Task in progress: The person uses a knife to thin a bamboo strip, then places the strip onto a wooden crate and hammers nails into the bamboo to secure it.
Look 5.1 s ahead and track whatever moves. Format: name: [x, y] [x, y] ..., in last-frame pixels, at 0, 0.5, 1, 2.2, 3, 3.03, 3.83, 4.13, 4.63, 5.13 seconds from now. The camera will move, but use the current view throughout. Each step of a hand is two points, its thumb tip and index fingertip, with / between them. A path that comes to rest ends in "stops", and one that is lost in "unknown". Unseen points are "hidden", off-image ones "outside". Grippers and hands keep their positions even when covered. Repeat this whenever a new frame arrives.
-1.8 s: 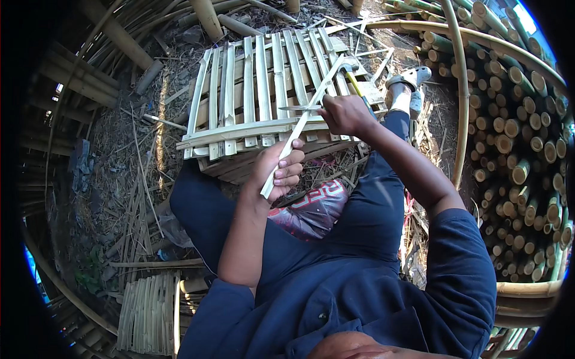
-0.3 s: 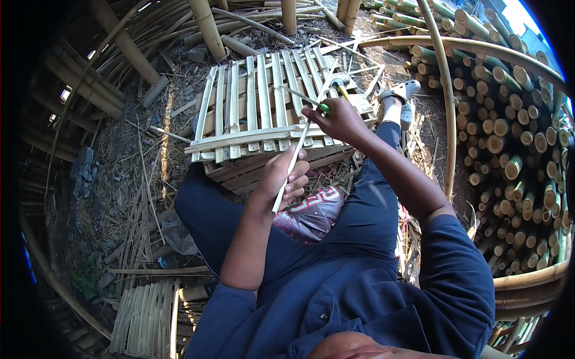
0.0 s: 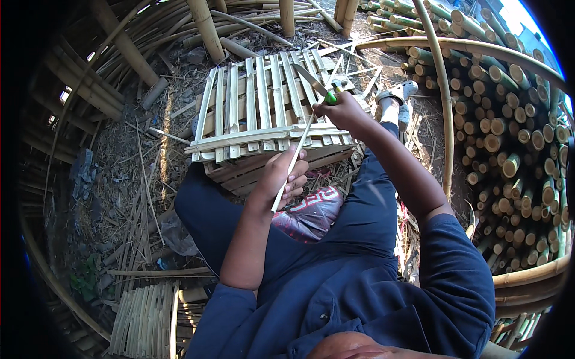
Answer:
long pale bamboo strip: [308, 127] [305, 133] [289, 121] [293, 132] [301, 132] [301, 132] [287, 128] [289, 128] [295, 134] [295, 134]
green-handled knife: [323, 91] [353, 75] [343, 96] [363, 71] [321, 91] [321, 92] [340, 82] [326, 96] [305, 125] [298, 115]
left hand: [295, 145]/[304, 158] [289, 145]/[299, 159] [275, 140]/[285, 152] [281, 144]/[290, 157] [289, 147]/[298, 160] [289, 147]/[298, 160] [276, 143]/[286, 155] [277, 143]/[287, 154] [282, 147]/[288, 156] [284, 146]/[293, 158]
right hand: [315, 107]/[322, 117] [339, 90]/[342, 98] [332, 116]/[343, 115] [354, 68]/[360, 80] [309, 111]/[313, 103] [308, 112]/[312, 106] [323, 97]/[333, 103] [323, 94]/[330, 111] [309, 115]/[315, 124] [306, 104]/[315, 115]

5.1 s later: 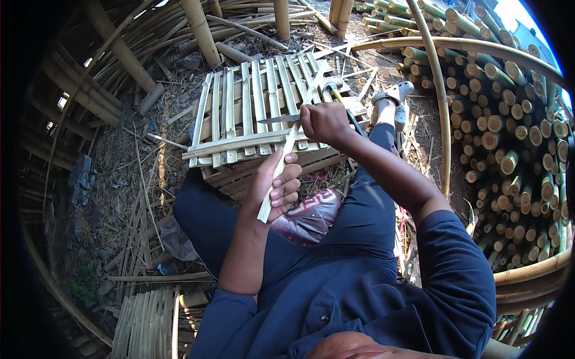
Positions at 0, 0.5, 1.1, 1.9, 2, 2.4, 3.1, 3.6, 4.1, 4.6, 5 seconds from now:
long pale bamboo strip: [292, 136] [290, 138] [293, 122] [299, 121] [307, 125] [305, 127] [309, 123] [307, 129] [319, 139] [338, 140] [283, 120]
green-handled knife: [295, 118] [322, 77] [302, 131] [307, 98] [319, 79] [313, 117] [325, 83] [331, 79] [350, 90] [367, 106] [358, 113]
left hand: [281, 149]/[290, 160] [280, 146]/[293, 157] [287, 149]/[296, 164] [292, 151]/[298, 167] [298, 153]/[303, 169] [299, 154]/[304, 169] [300, 153]/[304, 166] [297, 152]/[302, 165] [303, 158]/[308, 171] [317, 163]/[321, 181] [275, 144]/[281, 159]
right hand: [303, 106]/[312, 117] [324, 78]/[325, 102] [300, 132]/[319, 134] [312, 100]/[322, 100] [321, 84]/[332, 87] [316, 113]/[327, 112] [314, 88]/[323, 95] [319, 88]/[320, 99] [339, 101]/[339, 111] [363, 108]/[368, 111] [355, 122]/[360, 125]

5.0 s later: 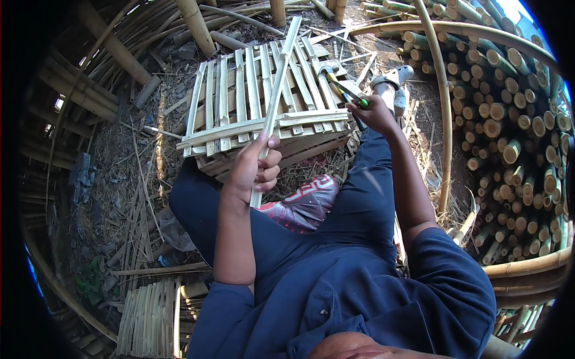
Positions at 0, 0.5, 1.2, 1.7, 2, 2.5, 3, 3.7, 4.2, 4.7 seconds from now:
long pale bamboo strip: [273, 106] [280, 109] [284, 111] [277, 109] [282, 116] [288, 114] [299, 117] [278, 115] [270, 115] [275, 114]
green-handled knife: [354, 97] [332, 97] [286, 120] [283, 115] [306, 86] [299, 89] [329, 56] [330, 93] [326, 99] [327, 88]
left hand: [266, 131]/[272, 145] [270, 133]/[275, 148] [278, 136]/[283, 152] [273, 131]/[280, 146] [278, 135]/[284, 149] [283, 138]/[288, 152] [295, 139]/[301, 153] [273, 134]/[278, 146] [266, 134]/[271, 145] [271, 133]/[276, 145]
right hand: [351, 106]/[357, 109] [324, 105]/[330, 105] [291, 123]/[303, 121] [285, 116]/[296, 109] [307, 83]/[317, 85] [303, 82]/[311, 87] [324, 58]/[333, 64] [327, 108]/[337, 107] [324, 112]/[329, 112] [321, 105]/[335, 97]

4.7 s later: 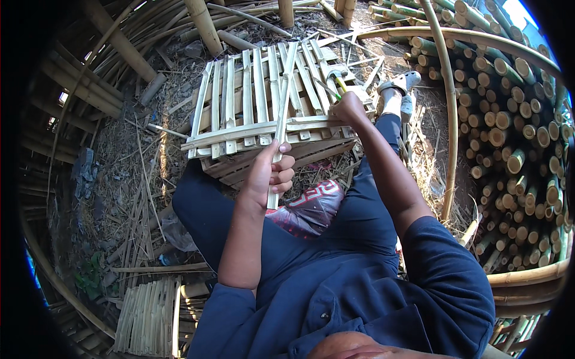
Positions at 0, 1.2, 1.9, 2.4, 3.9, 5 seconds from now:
long pale bamboo strip: [282, 120] [286, 119] [297, 118] [301, 115] [301, 124] [290, 114]
green-handled knife: [333, 93] [293, 122] [315, 93] [318, 89] [302, 118] [295, 143]
left hand: [277, 139]/[282, 151] [284, 143]/[289, 157] [293, 145]/[300, 162] [297, 147]/[304, 164] [296, 148]/[300, 166] [290, 145]/[297, 158]
right hand: [328, 111]/[341, 103] [295, 120]/[306, 119] [314, 98]/[319, 104] [320, 95]/[326, 102] [316, 101]/[321, 108] [296, 144]/[305, 134]

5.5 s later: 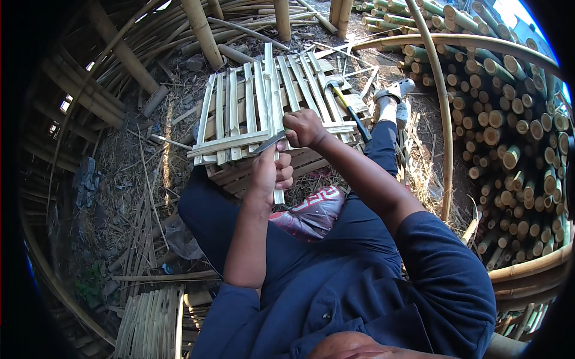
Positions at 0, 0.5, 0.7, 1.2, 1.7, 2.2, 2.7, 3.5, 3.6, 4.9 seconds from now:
long pale bamboo strip: [273, 118] [265, 120] [276, 112] [288, 108] [281, 111] [281, 108] [305, 119] [305, 121] [301, 122] [296, 121]
green-handled knife: [279, 136] [278, 131] [286, 132] [290, 143] [285, 134] [300, 123] [322, 97] [324, 79] [323, 72] [298, 133]
left hand: [277, 141]/[281, 149] [269, 140]/[280, 143] [277, 141]/[285, 150] [290, 145]/[296, 154] [287, 142]/[294, 150] [288, 141]/[294, 149] [309, 153]/[313, 160] [306, 153]/[312, 162] [303, 151]/[308, 159] [299, 152]/[305, 160]
right hand: [281, 133]/[290, 126] [284, 124]/[291, 128] [291, 124]/[298, 127] [296, 130]/[302, 132] [292, 119]/[298, 121] [308, 113]/[313, 124] [327, 91]/[329, 100] [328, 74]/[333, 85] [330, 70]/[332, 84] [303, 122]/[308, 128]

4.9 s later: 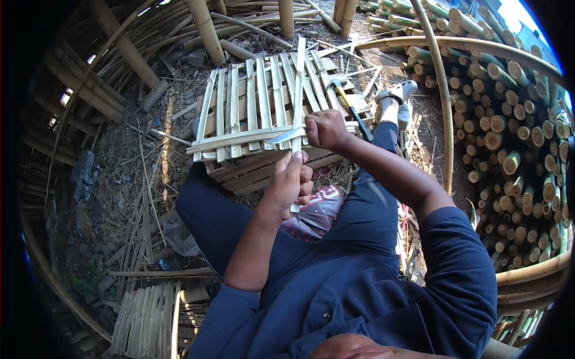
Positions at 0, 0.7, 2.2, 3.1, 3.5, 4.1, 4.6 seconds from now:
long pale bamboo strip: [297, 120] [303, 116] [305, 130] [196, 136] [200, 145] [191, 143] [180, 183]
green-handled knife: [299, 132] [302, 112] [306, 170] [278, 84] [257, 136] hidden hidden
left hand: [300, 152]/[306, 160] [299, 152]/[304, 161] [282, 154]/[276, 130] [199, 140]/[195, 126] [193, 143]/[191, 129] [191, 148]/[188, 136] [186, 228]/[187, 226]
right hand: [304, 121]/[309, 127] [292, 117]/[301, 131] [306, 173]/[307, 170] [284, 89]/[282, 93] [264, 131]/[263, 127] [249, 178]/[251, 176] [241, 191]/[246, 187]

